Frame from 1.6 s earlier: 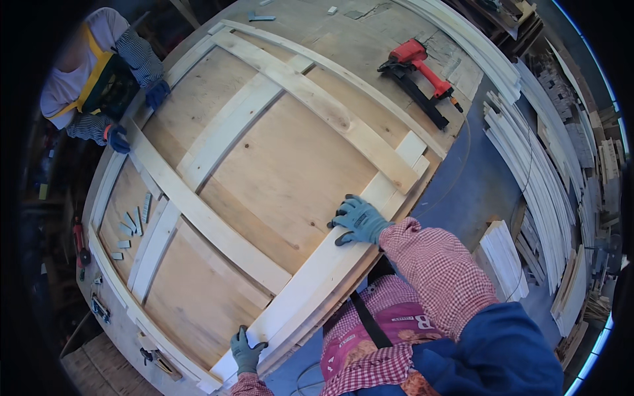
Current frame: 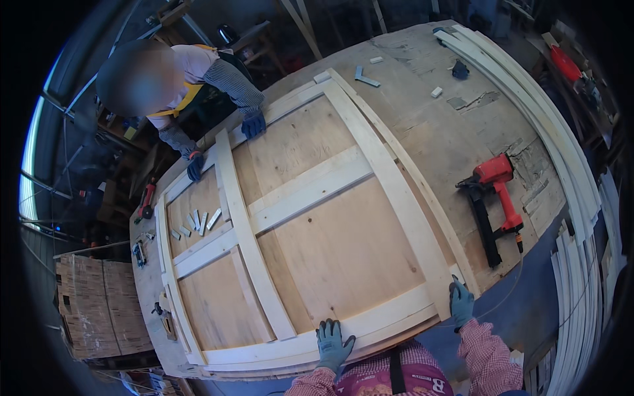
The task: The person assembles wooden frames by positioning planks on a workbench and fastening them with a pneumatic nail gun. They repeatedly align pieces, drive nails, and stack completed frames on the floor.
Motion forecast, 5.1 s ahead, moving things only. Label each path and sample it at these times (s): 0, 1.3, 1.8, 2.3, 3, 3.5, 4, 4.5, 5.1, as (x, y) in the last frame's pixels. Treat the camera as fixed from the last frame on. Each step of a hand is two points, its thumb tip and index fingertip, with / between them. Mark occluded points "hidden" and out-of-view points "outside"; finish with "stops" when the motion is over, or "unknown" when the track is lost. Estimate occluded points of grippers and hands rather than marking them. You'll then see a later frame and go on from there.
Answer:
red pneumatic nail gun: (492, 190) (492, 190) (492, 190) (492, 190) (492, 190) (502, 204) (498, 245) (515, 255) (504, 271)
pale wooden cross plank: (390, 178) (399, 180) (404, 188) (410, 205) (422, 227) stops
long whitish wooden plank: (332, 339) (357, 325) stops
left hand: (353, 338)/(336, 322) (354, 254)/(345, 234) (363, 193)/(345, 177) (422, 291)/(417, 278) (443, 300)/(423, 278) (439, 298)/(421, 277) (438, 287)/(421, 269) (443, 294)/(423, 275) (449, 294)/(429, 275)
right hand: (454, 289)/(454, 279) (437, 301)/(446, 278) (443, 298)/(458, 274) (459, 295)/(473, 270) (504, 206)/(512, 193) (503, 201)/(511, 184) (500, 261)/(501, 235) (522, 277)/(521, 275) (514, 291)/(512, 290)

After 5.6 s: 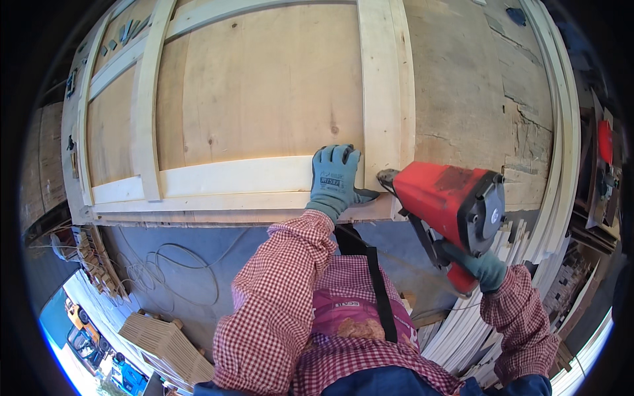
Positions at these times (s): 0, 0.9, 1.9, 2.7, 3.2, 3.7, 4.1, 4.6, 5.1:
red pneumatic nail gun: (449, 213) (229, 217) (174, 201) (181, 205) (161, 216) (95, 200) (82, 197) stops
left hand: (373, 193)/(357, 153) (167, 197)/(145, 172) (166, 188)/(151, 168) (171, 200)/(151, 167) (169, 200)/(152, 167) (99, 210)/(86, 192) (102, 205)/(90, 182) stops
right hand: (442, 248)/(437, 235) (231, 251)/(236, 232) (178, 234)/(185, 239) (184, 236)/(191, 243) (172, 255)/(175, 252) (98, 221)/(101, 211) (84, 214)/(87, 208) (88, 218)/(91, 208) (87, 222)/(90, 224)

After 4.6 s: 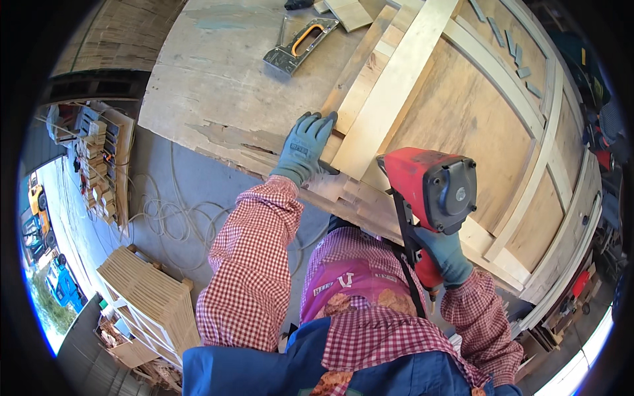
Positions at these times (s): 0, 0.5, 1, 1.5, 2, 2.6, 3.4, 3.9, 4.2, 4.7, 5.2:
red pneumatic nail gun: (426, 196) (430, 201) (414, 208) (399, 204) (490, 277) (501, 325) (537, 293) (544, 270) (544, 256) (555, 263) (555, 263)
left hand: (333, 164)/(331, 113) (333, 164)/(331, 112) (335, 166)/(332, 111) (332, 166)/(330, 111) (314, 166)/(317, 116) (431, 289)/(443, 269) (515, 301)/(515, 286) (529, 292)/(529, 282) (503, 284)/(502, 275) (488, 227)/(489, 218) (500, 189)/(494, 171)
right hand: (412, 229)/(416, 212) (412, 235)/(412, 241) (401, 243)/(401, 236) (384, 236)/(387, 216) (479, 310)/(479, 298) (491, 345)/(488, 346) (533, 303)/(532, 299) (538, 271)/(536, 269) (544, 256)/(542, 256) (567, 225)/(568, 220) (531, 97)/(532, 81)

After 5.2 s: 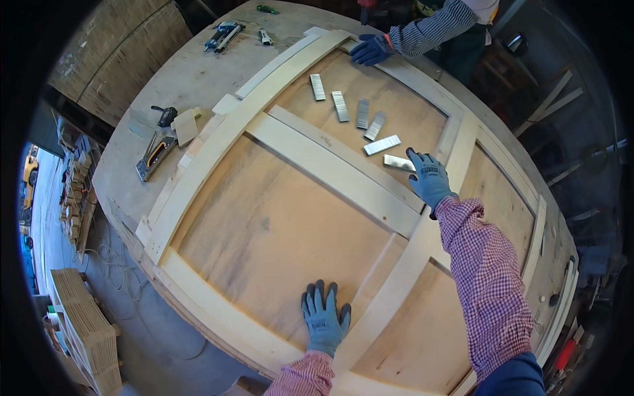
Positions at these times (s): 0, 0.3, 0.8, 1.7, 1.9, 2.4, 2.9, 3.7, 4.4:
silver nail strips: (392, 155) (377, 148) (434, 201) (502, 386) (516, 353) (521, 352) (486, 383) (477, 384) (476, 389)
left hand: (347, 307)/(333, 286) (349, 313)/(334, 291) (337, 305)/(325, 283) (480, 388)/(489, 377) (491, 371)/(499, 357) (469, 393)/(472, 387) outside stops
right hand: (412, 176)/(411, 153) (401, 167)/(391, 145) (433, 221)/(434, 204) (495, 387)/(491, 384) (508, 356)/(505, 355) (513, 352)/(508, 351) (480, 385)/(479, 383) (469, 388)/(468, 386) (471, 394)/(469, 391)

